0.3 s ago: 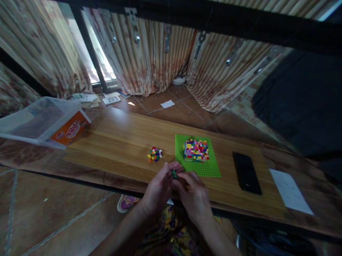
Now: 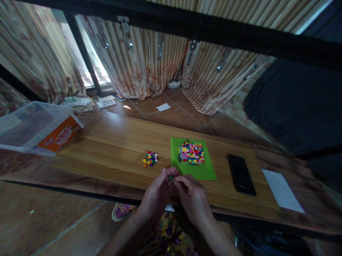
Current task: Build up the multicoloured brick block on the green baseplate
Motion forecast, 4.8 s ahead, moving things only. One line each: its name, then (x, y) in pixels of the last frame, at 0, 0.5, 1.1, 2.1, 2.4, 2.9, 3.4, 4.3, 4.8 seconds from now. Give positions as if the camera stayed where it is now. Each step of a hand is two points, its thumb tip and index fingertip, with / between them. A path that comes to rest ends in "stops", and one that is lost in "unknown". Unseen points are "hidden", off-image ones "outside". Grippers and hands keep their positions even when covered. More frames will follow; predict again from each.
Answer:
small dark red brick: (174, 178) (178, 180) (198, 152) (197, 152) hidden hidden hidden hidden hidden
small green brick: (172, 178) (173, 178) hidden hidden (166, 181) (170, 180) (194, 160) (196, 151) hidden
left hand: (166, 168)/(175, 170) (169, 168)/(177, 170) (167, 174)/(172, 175) (166, 174)/(172, 175) (163, 171)/(171, 173) (161, 167)/(174, 170) (167, 171)/(174, 172) (167, 176)/(170, 175) (154, 176)/(157, 174)
right hand: (178, 182)/(172, 182) (183, 181)/(178, 183) (200, 152)/(197, 154) (202, 158)/(197, 153) (205, 159)/(201, 151) (173, 182)/(168, 178) (196, 162)/(193, 160) (197, 152)/(198, 152) unknown

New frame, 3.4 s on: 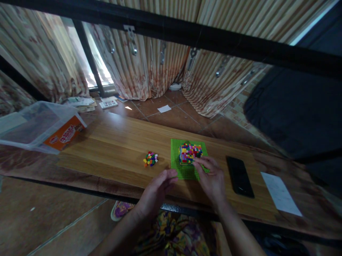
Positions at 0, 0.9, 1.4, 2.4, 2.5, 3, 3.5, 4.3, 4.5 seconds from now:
small green brick: (193, 161) (195, 152) hidden hidden hidden hidden hidden hidden hidden
small green brick: hidden hidden hidden hidden hidden (156, 163) (170, 172) (194, 164) (201, 153)
small orange brick: (145, 166) (145, 166) (145, 166) hidden hidden (153, 164) (167, 172) (165, 173) (162, 175)
left hand: (167, 171)/(174, 172) (167, 176)/(170, 175) (153, 176)/(157, 174) (147, 170)/(151, 159) (148, 170)/(151, 159) (156, 165)/(158, 165) (170, 175)/(169, 176) (167, 173)/(166, 174) (164, 175)/(162, 176)
right hand: (195, 163)/(192, 161) (196, 153)/(197, 153) unknown

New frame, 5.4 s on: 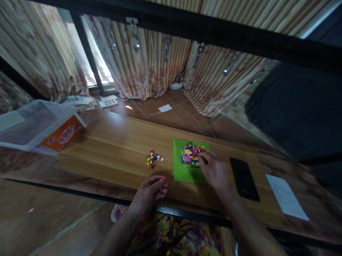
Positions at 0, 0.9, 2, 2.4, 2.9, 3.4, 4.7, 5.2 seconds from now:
small orange brick: (165, 180) (164, 182) (164, 182) (163, 182) (163, 181) (163, 181) (167, 182) (183, 194)
left hand: (168, 180)/(165, 181) (166, 182)/(165, 182) (166, 182)/(164, 182) (166, 182)/(164, 182) (165, 182)/(164, 182) (166, 181)/(164, 181) (171, 183)/(169, 182) (181, 191)/(182, 198)
right hand: (201, 157)/(197, 157) (202, 159)/(197, 156) (202, 155)/(198, 154) (197, 155)/(193, 155) (201, 157)/(195, 154) (203, 160)/(197, 154) (195, 175)/(190, 168) (184, 198)/(178, 190)

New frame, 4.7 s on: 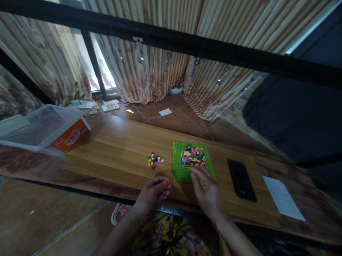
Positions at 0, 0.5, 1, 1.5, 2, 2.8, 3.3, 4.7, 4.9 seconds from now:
small orange brick: (168, 181) (181, 192) (207, 166) (203, 159) (203, 159) (204, 157) hidden hidden hidden
small white brick: (162, 160) (162, 160) (162, 160) (162, 160) (162, 160) (162, 160) (162, 160) (204, 166) (206, 161)
left hand: (171, 182)/(169, 181) (181, 189)/(182, 196) (185, 182)/(186, 188) (179, 186)/(178, 189) (178, 187)/(177, 188) (179, 188)/(177, 188) (155, 175)/(155, 176) (148, 172)/(148, 171) (148, 172)/(148, 171)
right hand: (194, 174)/(189, 168) (183, 196)/(178, 188) (206, 170)/(204, 168) (202, 159)/(203, 160) (203, 158)/(203, 159) (202, 156)/(204, 157) (208, 156)/(209, 157) (205, 169)/(202, 167) (206, 162)/(204, 162)

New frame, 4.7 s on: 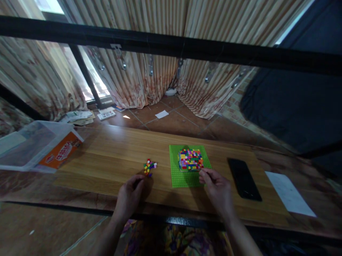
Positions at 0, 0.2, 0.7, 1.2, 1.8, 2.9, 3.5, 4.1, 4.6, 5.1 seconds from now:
small white brick: (201, 169) (203, 164) (197, 160) (201, 158) hidden hidden hidden hidden hidden hidden
small pale pink brick: (156, 165) (156, 165) (156, 165) (156, 165) (156, 165) (159, 170) (197, 163) (196, 160) (196, 160) hidden
right hand: (202, 173)/(200, 171) (203, 165)/(201, 165) (198, 161)/(198, 160) (197, 158)/(200, 157) (192, 166)/(191, 163) (161, 171)/(157, 172) (199, 163)/(196, 163) (198, 162)/(195, 161) (200, 167)/(194, 162) (195, 170)/(190, 162)

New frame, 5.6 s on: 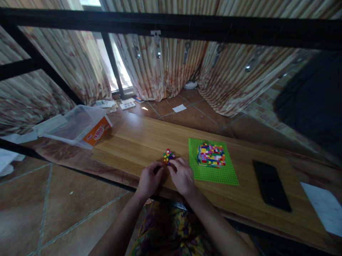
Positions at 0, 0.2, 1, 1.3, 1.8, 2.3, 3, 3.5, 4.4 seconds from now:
small purple brick: hidden (168, 164) (218, 160) (217, 157) (215, 156) (220, 157) (217, 156) hidden hidden
left hand: (164, 168)/(165, 168) (164, 168)/(165, 167) (163, 168)/(164, 167) (163, 168)/(164, 167) (163, 168)/(164, 167) (163, 168)/(164, 167) (163, 168)/(164, 167) (163, 168)/(164, 167) (164, 159)/(164, 155)
right hand: (170, 166)/(167, 164) (169, 165)/(167, 166) (218, 161)/(219, 159) (219, 158)/(216, 157) (216, 156)/(213, 156) (222, 160)/(219, 157) (218, 161)/(215, 156) (221, 162)/(218, 156) (226, 173)/(222, 169)

